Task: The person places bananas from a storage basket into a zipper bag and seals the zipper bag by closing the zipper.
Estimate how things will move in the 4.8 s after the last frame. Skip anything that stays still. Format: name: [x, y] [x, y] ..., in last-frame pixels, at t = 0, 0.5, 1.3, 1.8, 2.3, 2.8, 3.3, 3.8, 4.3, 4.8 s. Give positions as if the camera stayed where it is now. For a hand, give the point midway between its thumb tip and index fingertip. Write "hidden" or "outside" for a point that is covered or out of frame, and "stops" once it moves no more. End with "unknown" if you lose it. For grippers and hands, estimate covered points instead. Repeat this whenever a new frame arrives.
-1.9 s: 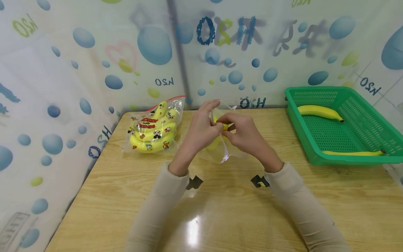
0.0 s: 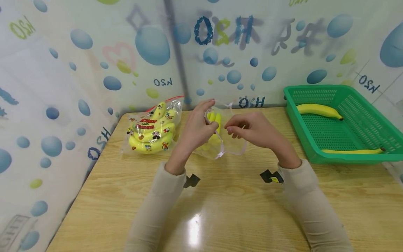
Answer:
yellow banana: [353, 151] [353, 151] [353, 151] [349, 152] [340, 147] [330, 142] [327, 114] [304, 88] [250, 96] [237, 107]
right hand: [224, 130] [245, 127] [317, 134] [330, 152] unknown

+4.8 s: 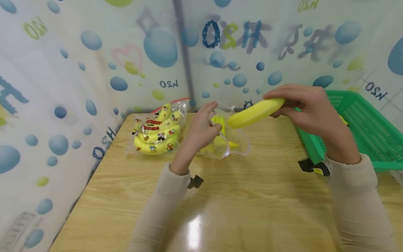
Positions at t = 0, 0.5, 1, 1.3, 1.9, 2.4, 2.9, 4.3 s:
yellow banana: [255, 113] [253, 121] [240, 124] [234, 123] [228, 124] [222, 122] [222, 121] [226, 128]
right hand: [267, 107] [271, 114] [248, 119] [239, 120] [229, 124] [222, 129] [219, 132] [227, 130]

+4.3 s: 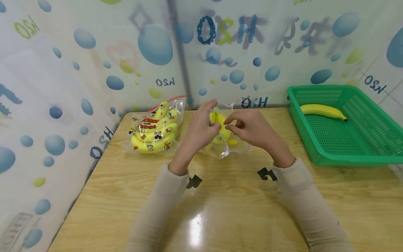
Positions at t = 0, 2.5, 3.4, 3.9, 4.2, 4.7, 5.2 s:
yellow banana: [324, 111] hidden hidden [339, 104] [334, 93] [293, 75] [253, 100]

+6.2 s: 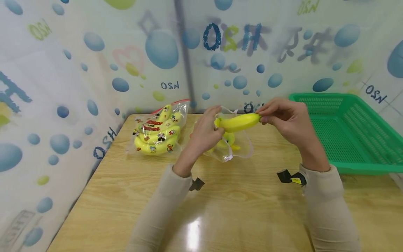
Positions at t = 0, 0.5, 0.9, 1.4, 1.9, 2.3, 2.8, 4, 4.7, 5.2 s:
clear zipper bag with pink print: [224, 138] [224, 139] [224, 140] [224, 141] [225, 142] [224, 142] [221, 142] [219, 135] [234, 143] [235, 141]
yellow banana: [239, 122] [233, 129] [230, 130] [228, 131] [223, 125] hidden hidden hidden hidden hidden
left hand: [218, 118] [218, 119] [219, 119] [219, 119] [219, 118] [218, 117] [218, 114] [206, 104] [204, 108] [219, 107]
right hand: [257, 118] [244, 126] [236, 129] [230, 131] [226, 135] [221, 139] [222, 139] [246, 130] [262, 106] [262, 106]

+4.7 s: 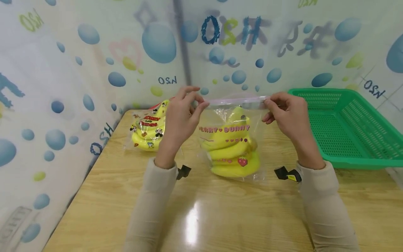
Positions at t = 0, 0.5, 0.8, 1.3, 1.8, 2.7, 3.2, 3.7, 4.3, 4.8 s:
clear zipper bag with pink print: [233, 139] [234, 137] [235, 142] [238, 144] [238, 143] [244, 138] stops
left hand: [202, 104] [218, 102] [250, 107] [259, 103] [253, 104] [247, 104] [245, 106] [237, 108] [232, 108] [225, 108]

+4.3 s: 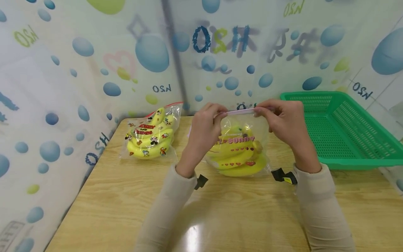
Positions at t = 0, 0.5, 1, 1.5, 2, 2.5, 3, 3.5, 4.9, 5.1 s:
left hand: [223, 113] [216, 114] [211, 114] [207, 113] [202, 115] [200, 117] [201, 116] [197, 119] [192, 115] [191, 114]
right hand: [251, 109] [254, 108] [256, 107] [256, 106] [256, 106] [256, 106] [256, 106] [255, 107] [258, 105] [259, 104]

